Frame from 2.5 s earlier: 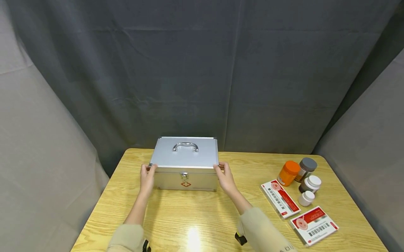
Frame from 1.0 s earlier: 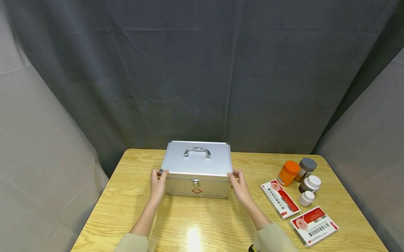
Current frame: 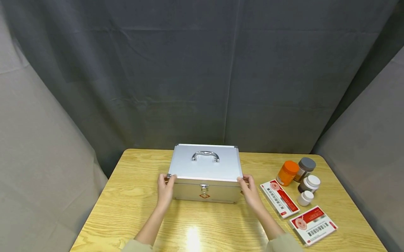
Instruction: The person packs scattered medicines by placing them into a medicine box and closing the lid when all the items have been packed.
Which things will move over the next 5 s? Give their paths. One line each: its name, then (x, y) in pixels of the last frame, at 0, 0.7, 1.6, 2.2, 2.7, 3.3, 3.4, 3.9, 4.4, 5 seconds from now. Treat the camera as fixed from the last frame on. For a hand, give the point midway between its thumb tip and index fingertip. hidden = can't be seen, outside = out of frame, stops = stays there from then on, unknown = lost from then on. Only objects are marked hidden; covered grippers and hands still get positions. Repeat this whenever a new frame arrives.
silver metal medicine box: (205, 173) (211, 176) (216, 179) stops
left hand: (180, 176) (185, 179) (190, 182) (189, 185) (188, 182) (192, 180) (192, 180) (191, 180) (191, 180) (191, 177)
right hand: (245, 175) (251, 179) (257, 183) (258, 186) (258, 186) (256, 184) (256, 184) (256, 185) (255, 184) (256, 180)

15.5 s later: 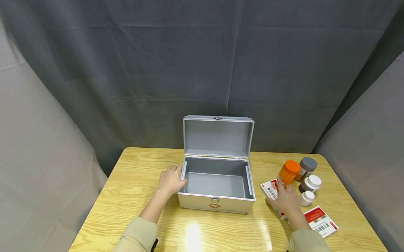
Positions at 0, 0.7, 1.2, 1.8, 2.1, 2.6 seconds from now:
narrow red and white medicine carton: (280, 198) (279, 198) (279, 198) (276, 191) (277, 185) (274, 177)

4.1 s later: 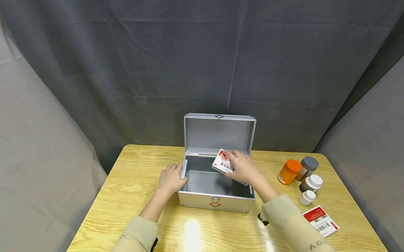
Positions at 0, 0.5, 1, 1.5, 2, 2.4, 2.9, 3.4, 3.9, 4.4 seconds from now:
narrow red and white medicine carton: (232, 167) (220, 168) (214, 170) (208, 172) (205, 175) (204, 177) stops
right hand: (229, 161) (216, 166) (210, 169) (205, 172) (202, 175) (201, 178) (200, 180) (200, 180) (201, 180) (203, 179)

